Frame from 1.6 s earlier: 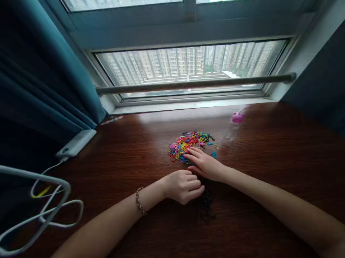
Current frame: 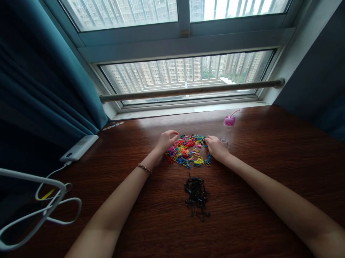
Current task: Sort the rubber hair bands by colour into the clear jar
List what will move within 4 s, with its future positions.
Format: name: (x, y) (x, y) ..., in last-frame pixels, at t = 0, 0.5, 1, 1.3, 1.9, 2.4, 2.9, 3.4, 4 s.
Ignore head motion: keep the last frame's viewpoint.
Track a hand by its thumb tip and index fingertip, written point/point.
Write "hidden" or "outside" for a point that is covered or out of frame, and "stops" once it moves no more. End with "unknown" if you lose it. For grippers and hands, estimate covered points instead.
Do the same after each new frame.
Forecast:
left hand: (178, 136)/(179, 135) (198, 142)/(200, 141) (186, 147)/(188, 141) (184, 144)/(188, 139) (191, 146)/(194, 141) (194, 146)/(195, 143) (182, 161)/(183, 161) (186, 149)/(186, 149) (184, 147)/(184, 146)
right hand: (208, 142)/(203, 141) (205, 144)/(203, 141) (205, 145)/(202, 142) (201, 143)/(200, 140) (200, 145)/(200, 140) (199, 144)/(198, 139) (196, 162)/(193, 160) (204, 146)/(200, 144) (204, 141)/(201, 139)

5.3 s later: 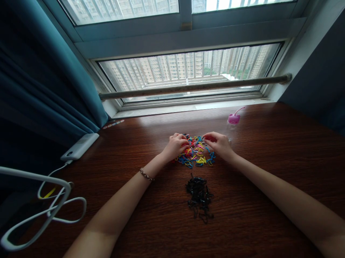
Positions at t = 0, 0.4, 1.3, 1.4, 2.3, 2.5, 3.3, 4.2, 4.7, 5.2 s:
black hair band: hidden hidden (197, 154) (203, 171) (203, 171) (203, 171) (203, 171) (203, 171) hidden hidden
left hand: (189, 146)/(190, 145) (189, 146)/(190, 146) (197, 153)/(196, 153) (196, 150)/(197, 150) (191, 149)/(192, 150) (191, 146)/(193, 148) (187, 139)/(185, 137) (189, 149)/(192, 148) (188, 145)/(190, 142) (192, 169)/(194, 165)
right hand: (205, 140)/(203, 138) (202, 142)/(201, 139) (208, 142)/(203, 141) (208, 142)/(204, 140) (206, 143)/(202, 140) (205, 142)/(202, 140) (201, 150)/(198, 146) (204, 164)/(203, 166) (202, 167)/(200, 171) (204, 169)/(198, 174)

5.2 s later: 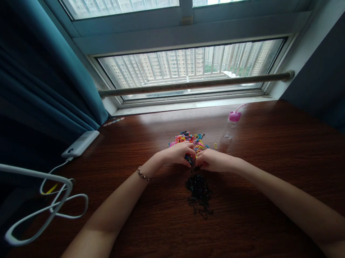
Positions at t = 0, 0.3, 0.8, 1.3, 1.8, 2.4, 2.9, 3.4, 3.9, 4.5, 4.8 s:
black hair band: hidden hidden hidden hidden (179, 131) (179, 130) (178, 132) (181, 134) (198, 173) hidden hidden
left hand: (192, 167)/(194, 162) (192, 156)/(191, 155) (182, 136)/(184, 129) (181, 135)/(185, 134) (178, 133)/(177, 130) (179, 132)/(178, 132) (179, 131)/(178, 134) (181, 135)/(180, 135) (198, 172)/(202, 171) (185, 138)/(187, 133) (184, 137)/(187, 135)
right hand: (204, 167)/(198, 172) (205, 174)/(201, 178) (207, 140)/(201, 134) (208, 138)/(203, 139) (202, 140)/(202, 138) (197, 158)/(194, 155) (199, 146)/(197, 146) (201, 145)/(195, 144) (202, 145)/(197, 145) (206, 138)/(201, 139) (203, 142)/(199, 145)

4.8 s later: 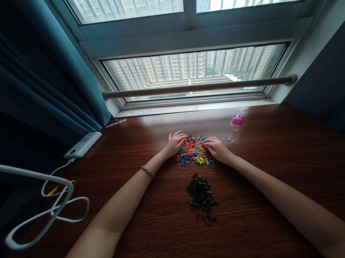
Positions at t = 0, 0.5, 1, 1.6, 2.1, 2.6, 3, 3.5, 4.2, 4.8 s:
black hair band: (188, 136) (184, 135) (183, 135) (183, 134) (195, 150) (200, 175) hidden hidden hidden hidden
left hand: (186, 139)/(190, 138) (183, 137)/(183, 135) (182, 135)/(182, 134) (182, 135)/(182, 134) (194, 150)/(196, 150) (200, 169)/(204, 167) (185, 139)/(189, 136) (185, 141)/(186, 140) (179, 137)/(183, 134) (179, 137)/(184, 134)

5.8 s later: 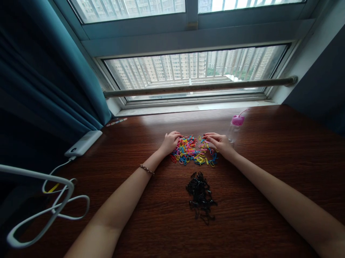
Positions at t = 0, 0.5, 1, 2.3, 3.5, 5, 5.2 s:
left hand: (179, 138)/(183, 138) (178, 134)/(182, 133) (180, 136)/(179, 132) (180, 139)/(182, 135) (184, 143)/(182, 142) stops
right hand: (208, 138)/(203, 138) (203, 156)/(202, 167) (202, 150)/(199, 158) (200, 169)/(200, 175) (197, 144)/(189, 141) (205, 135)/(201, 136) (205, 138)/(201, 138)

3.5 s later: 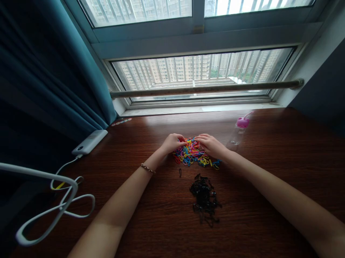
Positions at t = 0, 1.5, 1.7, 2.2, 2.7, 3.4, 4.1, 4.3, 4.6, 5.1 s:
black hair band: hidden hidden hidden (206, 140) (207, 138) (197, 161) hidden hidden hidden hidden
black hair band: hidden hidden hidden hidden hidden hidden hidden hidden (202, 139) (205, 172)
left hand: (188, 143)/(186, 143) (186, 139)/(185, 140) (186, 140)/(186, 141) (186, 140)/(186, 140) (193, 160)/(195, 160) (189, 143)/(193, 140) (187, 142)/(189, 142) (188, 143)/(191, 142) (191, 147)/(197, 145) (191, 145)/(195, 146)
right hand: (201, 145)/(193, 142) (210, 137)/(205, 137) (209, 139)/(205, 139) (207, 144)/(202, 141) (207, 143)/(205, 139) (203, 159)/(196, 159) (202, 145)/(198, 146) (203, 144)/(199, 146) (204, 140)/(202, 139) (212, 170)/(204, 169)

